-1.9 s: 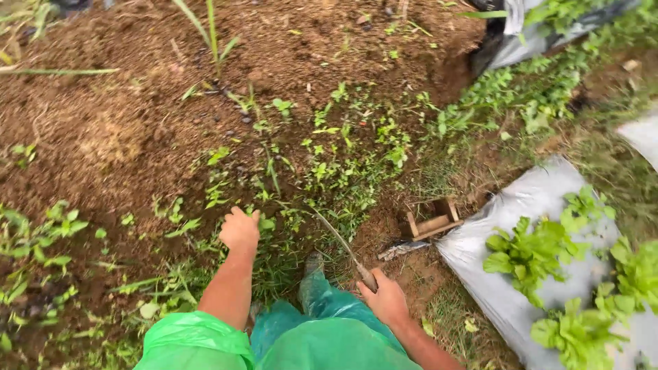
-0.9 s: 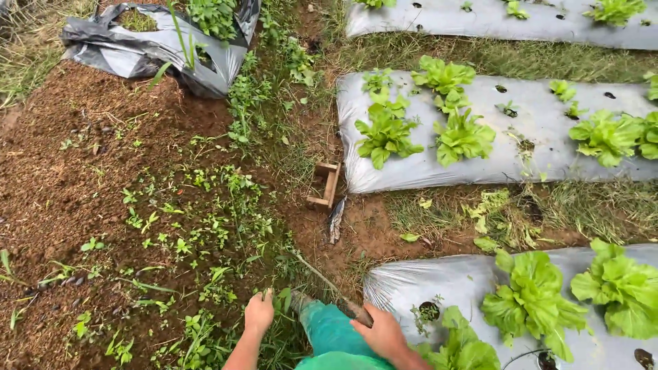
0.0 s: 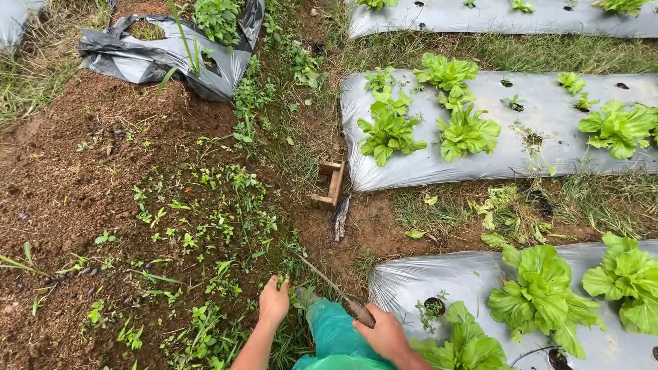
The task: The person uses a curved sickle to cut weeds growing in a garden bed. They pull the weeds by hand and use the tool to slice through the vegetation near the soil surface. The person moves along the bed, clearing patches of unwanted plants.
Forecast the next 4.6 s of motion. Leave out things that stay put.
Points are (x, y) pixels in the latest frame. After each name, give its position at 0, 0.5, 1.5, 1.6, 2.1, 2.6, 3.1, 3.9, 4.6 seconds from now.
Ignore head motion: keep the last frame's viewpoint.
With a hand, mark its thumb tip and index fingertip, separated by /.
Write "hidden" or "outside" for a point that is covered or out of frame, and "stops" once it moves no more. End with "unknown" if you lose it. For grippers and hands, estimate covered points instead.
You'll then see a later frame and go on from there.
curved sickle with wooden handle: (332, 285) (333, 271) (360, 247) (362, 248) (367, 253) (362, 255) (354, 259) (354, 253) (366, 250)
small leafy weed sprig: (281, 282) (319, 287) (347, 303) (349, 304) (354, 302) (355, 300) (344, 297) (339, 286) (360, 295)
left hand: (285, 280)/(274, 276) (318, 284)/(311, 276) (349, 301)/(344, 290) (350, 300)/(347, 294) (353, 301)/(354, 302) (355, 304)/(351, 306) (345, 297)/(342, 302) (345, 284)/(339, 291) (357, 291)/(357, 292)
right hand: (353, 323)/(363, 319) (343, 314)/(350, 304) (355, 296)/(357, 299) (356, 296)/(360, 300) (362, 300)/(368, 306) (362, 304)/(371, 311) (364, 301)/(371, 303) (353, 301)/(354, 300) (364, 298)/(363, 297)

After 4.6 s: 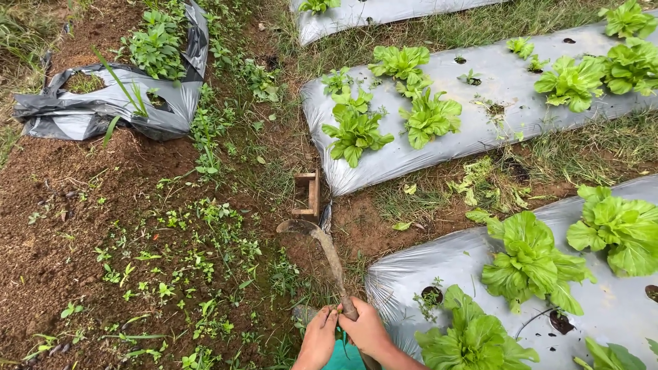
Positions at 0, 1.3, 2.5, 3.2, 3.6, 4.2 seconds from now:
curved sickle with wooden handle: (335, 265) (320, 279) (312, 283) (319, 280) (314, 281) (263, 281)
small leafy weed sprig: (337, 311) (334, 318) (316, 317) (326, 321) (321, 323) (271, 327)
left hand: (334, 307)/(337, 307) (332, 322)/(330, 329) (300, 306)/(311, 315) (318, 313)/(322, 331) (322, 320)/(321, 333) (267, 323)/(275, 332)
right hand: (340, 314)/(340, 314) (340, 324)/(347, 326) (325, 334)/(329, 330) (337, 330)/(329, 324) (332, 327)/(335, 332) (284, 331)/(286, 333)

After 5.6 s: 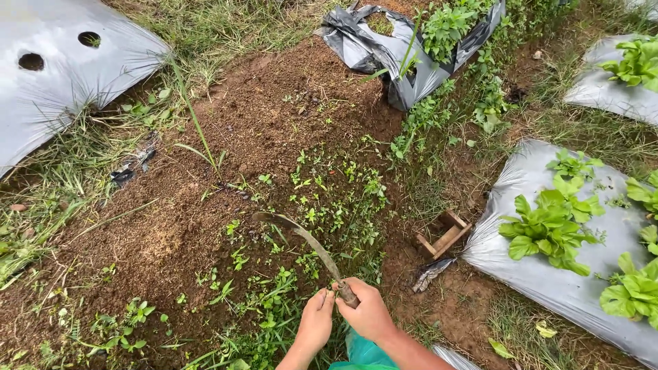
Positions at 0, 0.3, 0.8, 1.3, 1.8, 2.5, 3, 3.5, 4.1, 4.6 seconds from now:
curved sickle with wooden handle: (328, 261) (321, 271) (329, 281) (358, 273) (331, 299) (351, 299) (337, 293) (353, 295) (330, 283) (287, 247)
small leafy weed sprig: (334, 289) (333, 300) (340, 311) (334, 320) (342, 329) (347, 341) (344, 342) (332, 334) hidden hidden
left hand: (331, 292)/(331, 293) (332, 303)/(326, 296) (338, 312)/(334, 309) (336, 324)/(337, 336) (340, 325)/(347, 341) (343, 338)/(339, 353) (338, 342)/(335, 353) (327, 334)/(327, 350) (306, 323)/(307, 341) (274, 295)/(276, 303)
right hand: (340, 300)/(336, 289) (340, 307)/(346, 312) (345, 318)/(353, 325) (368, 314)/(372, 324) (346, 344)/(345, 344) (352, 350)/(351, 349) (352, 343)/(355, 347) (350, 342)/(354, 350) (339, 313)/(347, 318) (301, 270)/(309, 274)

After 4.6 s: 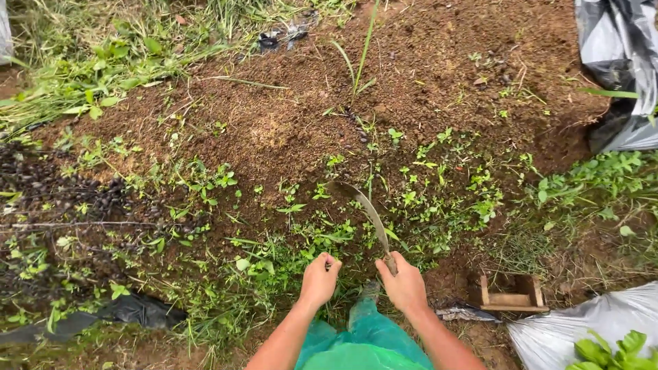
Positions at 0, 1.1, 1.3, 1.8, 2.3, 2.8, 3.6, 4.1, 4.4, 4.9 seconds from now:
curved sickle with wooden handle: (379, 228) (385, 203) (397, 198) (386, 228) (361, 213) (331, 222) (367, 229) (351, 224) (337, 223) (314, 213)
left hand: (338, 260)/(336, 268) (331, 184)/(328, 181) (331, 190)/(328, 187) (312, 209)/(308, 212) (290, 216)/(293, 216) (289, 233)/(290, 236) (314, 243)/(315, 247) (306, 266)/(307, 268) (297, 265)/(298, 268) (293, 269)/(295, 270)
right hand: (379, 260)/(382, 268) (391, 233)/(396, 233) (395, 235)/(398, 239) (393, 260)/(402, 267) (373, 243)/(382, 248) (349, 242)/(354, 243) (376, 255)/(381, 255) (367, 230)/(371, 229) (366, 231)/(362, 221) (347, 227)/(347, 222)

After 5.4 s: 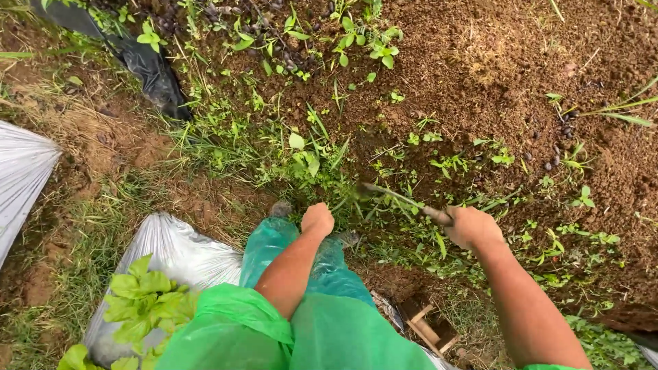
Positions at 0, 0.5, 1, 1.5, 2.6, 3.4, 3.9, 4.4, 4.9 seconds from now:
curved sickle with wooden handle: (407, 200) (390, 204) (406, 213) (349, 179) (444, 213) outside outside outside outside
left hand: (329, 212)/(325, 219) (313, 215)/(308, 216) (296, 221)/(292, 218) (289, 220)/(285, 216) (328, 218)/(325, 208) (400, 358)/(402, 336) outside/(411, 358) outside/(432, 360) outside/(418, 346)
right hand: (449, 231)/(451, 231) (428, 223)/(430, 225) (425, 210)/(429, 213) (386, 198)/(389, 192) (414, 279)/(422, 272) outside outside outside outside

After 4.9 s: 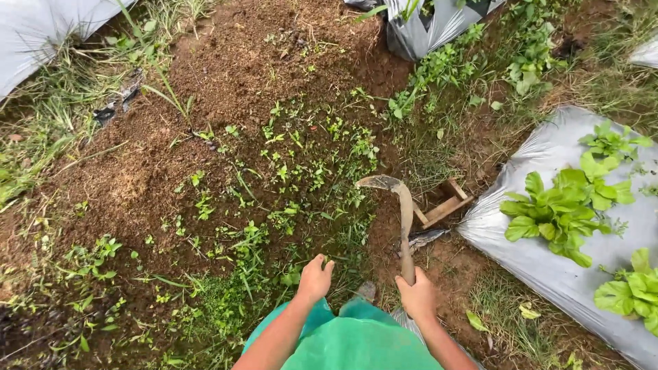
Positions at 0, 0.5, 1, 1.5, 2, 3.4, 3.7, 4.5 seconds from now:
curved sickle with wooden handle: (406, 216) (354, 223) (280, 224) (214, 162) (219, 164) (227, 170) stops
left hand: (331, 261)/(321, 256) (284, 264)/(279, 257) (241, 280)/(249, 287) (218, 274)/(230, 280) (232, 300)/(238, 307) (174, 324)/(182, 328) (175, 330)/(183, 334) (176, 337)/(181, 345)
right hand: (398, 276)/(402, 274) (353, 280)/(361, 274) (279, 273)/(296, 257) (222, 195)/(235, 182) (214, 184)/(214, 177) (204, 206)/(208, 206) (200, 202)/(201, 204) (209, 223)/(209, 228)

